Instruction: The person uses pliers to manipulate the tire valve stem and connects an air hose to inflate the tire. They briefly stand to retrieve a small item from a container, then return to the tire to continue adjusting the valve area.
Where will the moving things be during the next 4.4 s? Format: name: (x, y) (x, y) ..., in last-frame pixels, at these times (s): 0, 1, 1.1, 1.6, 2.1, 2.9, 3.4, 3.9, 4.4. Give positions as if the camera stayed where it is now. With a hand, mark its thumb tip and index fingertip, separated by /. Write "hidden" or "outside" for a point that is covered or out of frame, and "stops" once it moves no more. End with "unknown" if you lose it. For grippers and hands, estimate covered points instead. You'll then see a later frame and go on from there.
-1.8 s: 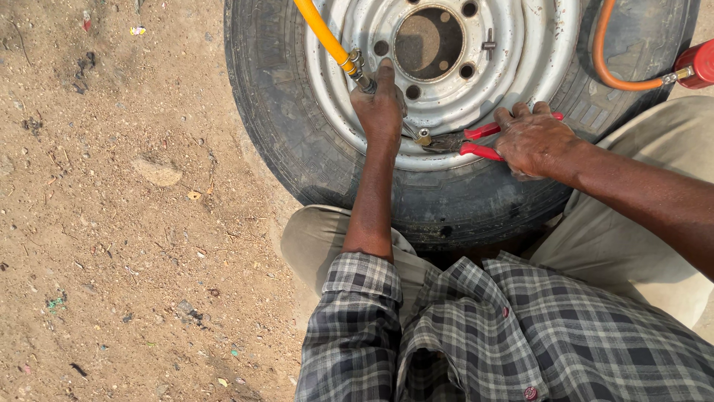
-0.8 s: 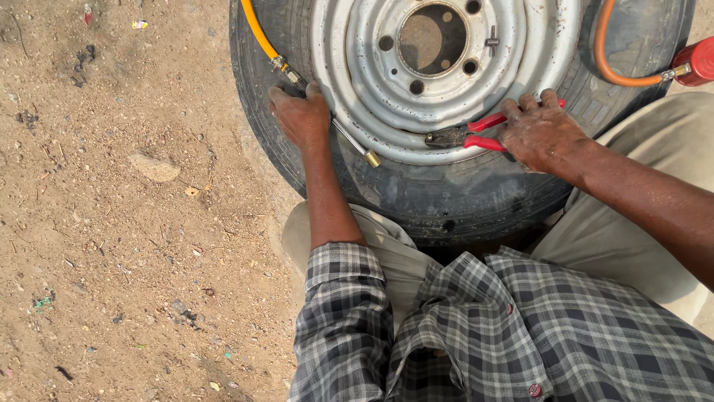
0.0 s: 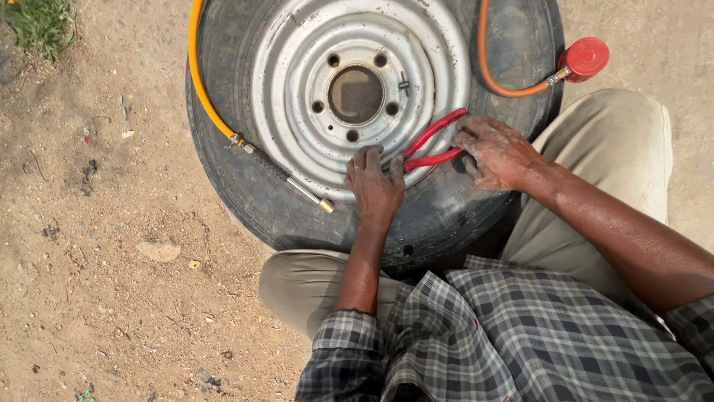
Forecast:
red-handled pliers: (417, 153) outside stops
left hand: (398, 161)/(381, 151) (440, 165)/(411, 148) (437, 163)/(409, 146) (437, 163)/(410, 143) (478, 161)/(418, 129) outside unknown
right hand: (470, 166)/(459, 141) (480, 163)/(517, 117) (464, 160)/(509, 113) (463, 171)/(510, 128) outside outside outside outside outside

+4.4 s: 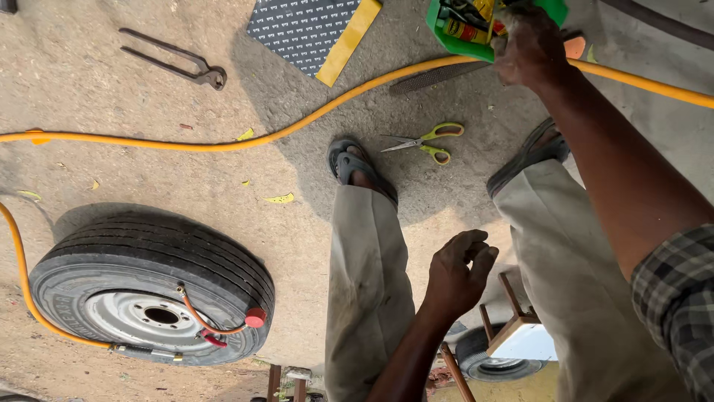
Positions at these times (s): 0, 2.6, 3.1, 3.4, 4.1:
left hand: (484, 253)/(474, 238) (464, 219)/(459, 214) (469, 221)/(462, 216) (474, 217)/(466, 213) (480, 259)/(469, 248)

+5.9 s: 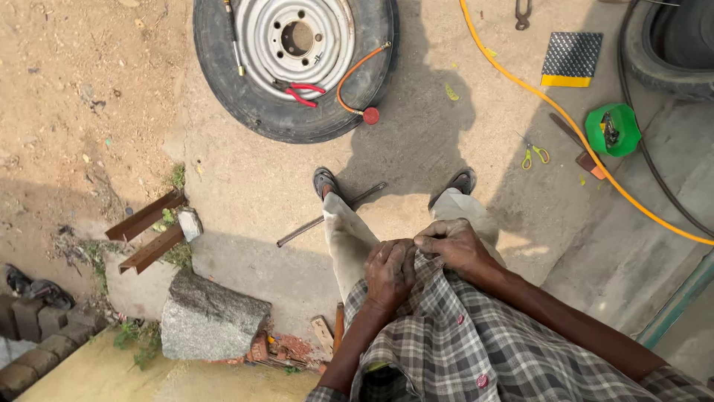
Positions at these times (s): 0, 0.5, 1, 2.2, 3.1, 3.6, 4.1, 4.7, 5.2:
small metal valve core: (415, 245) (380, 213) (576, 252) outside hidden hidden hidden hidden hidden
left hand: (415, 247)/(414, 244) (374, 210)/(377, 219) (589, 259)/(592, 255) outside outside (697, 219)/(688, 218) (676, 229)/(670, 228) (669, 237)/(665, 236) (662, 244)/(657, 242)
right hand: (422, 243)/(421, 243) (382, 210)/(384, 210) (568, 249)/(558, 252) outside outside outside outside outside outside

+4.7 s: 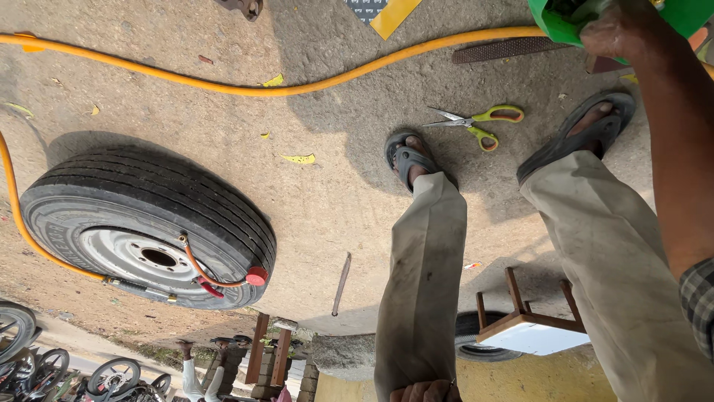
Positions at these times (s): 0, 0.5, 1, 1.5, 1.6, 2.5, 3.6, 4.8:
left hand: (450, 380)/(441, 385) (453, 382)/(444, 384) outside outside outside outside outside (193, 232)/(184, 224)

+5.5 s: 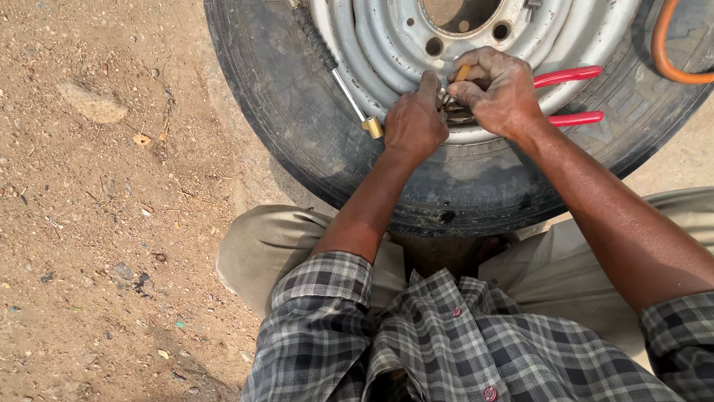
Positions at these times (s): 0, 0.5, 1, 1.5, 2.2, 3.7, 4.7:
small pick tool with yellow-brown handle: (460, 76) (454, 86) (447, 89) (444, 87) (437, 83) (433, 92) (437, 95)
left hand: (437, 121)/(430, 86) (425, 119)/(430, 90) (422, 118)/(426, 86) (427, 111)/(424, 79) (432, 111)/(421, 75) (427, 119)/(413, 81) (428, 121)/(415, 82)
right hand: (450, 89)/(455, 68) (444, 97)/(455, 79) (432, 101)/(439, 79) (435, 96)/(436, 68) (437, 88)/(433, 66) (432, 90)/(427, 75) (438, 96)/(429, 75)

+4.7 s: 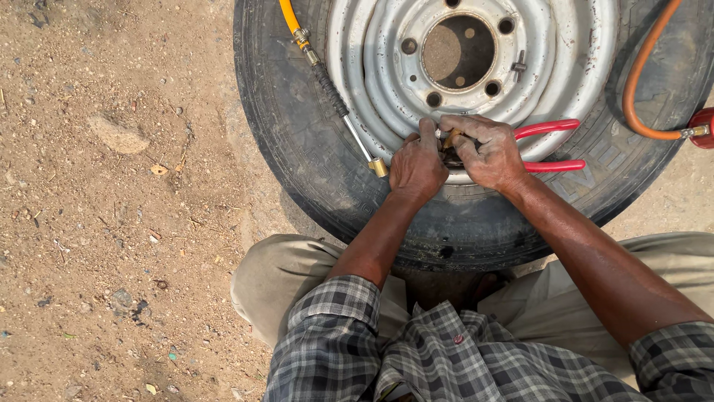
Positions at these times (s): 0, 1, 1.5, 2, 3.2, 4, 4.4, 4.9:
small pick tool with yellow-brown handle: (450, 138) (450, 142) (461, 134) (482, 118) (478, 106) (473, 119) (474, 125) (464, 159)
left hand: (438, 161)/(429, 127) (438, 166)/(429, 132) (434, 166)/(428, 132) (431, 164)/(431, 140) (433, 169)/(434, 138) (436, 174)/(432, 137) (437, 173)/(434, 138) (431, 174)/(434, 145)
right hand: (450, 139)/(443, 122) (452, 146)/(442, 125) (458, 139)/(450, 123) (484, 109)/(485, 94) (480, 108)/(473, 109) (478, 124)/(468, 112) (484, 132)/(475, 111) (458, 166)/(453, 160)

